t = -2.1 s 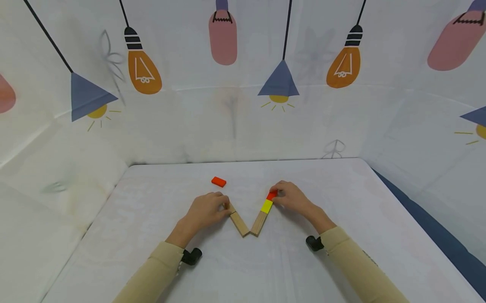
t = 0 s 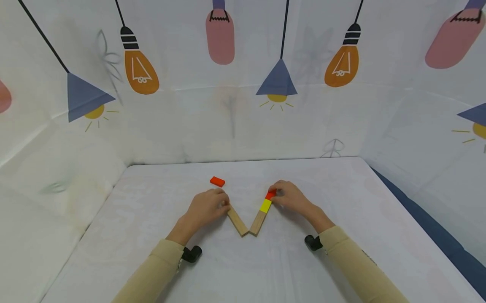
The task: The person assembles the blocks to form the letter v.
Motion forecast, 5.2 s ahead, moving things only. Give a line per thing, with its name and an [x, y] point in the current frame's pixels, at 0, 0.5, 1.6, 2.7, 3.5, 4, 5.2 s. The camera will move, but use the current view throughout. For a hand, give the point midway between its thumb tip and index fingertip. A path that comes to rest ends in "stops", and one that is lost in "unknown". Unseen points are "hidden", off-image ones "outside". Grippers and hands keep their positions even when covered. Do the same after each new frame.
left hand: [228, 210] [224, 199] [216, 185] [219, 183] [217, 184] [216, 186] [215, 192]

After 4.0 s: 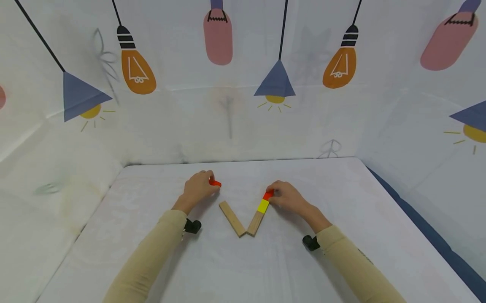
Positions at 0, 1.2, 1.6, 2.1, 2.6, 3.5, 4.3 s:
red block: [215, 183] [213, 188] [214, 190] [215, 192] [215, 194] [216, 195] [219, 196]
left hand: [213, 186] [213, 193] [214, 194] [215, 195] [215, 197] [217, 200] [218, 201]

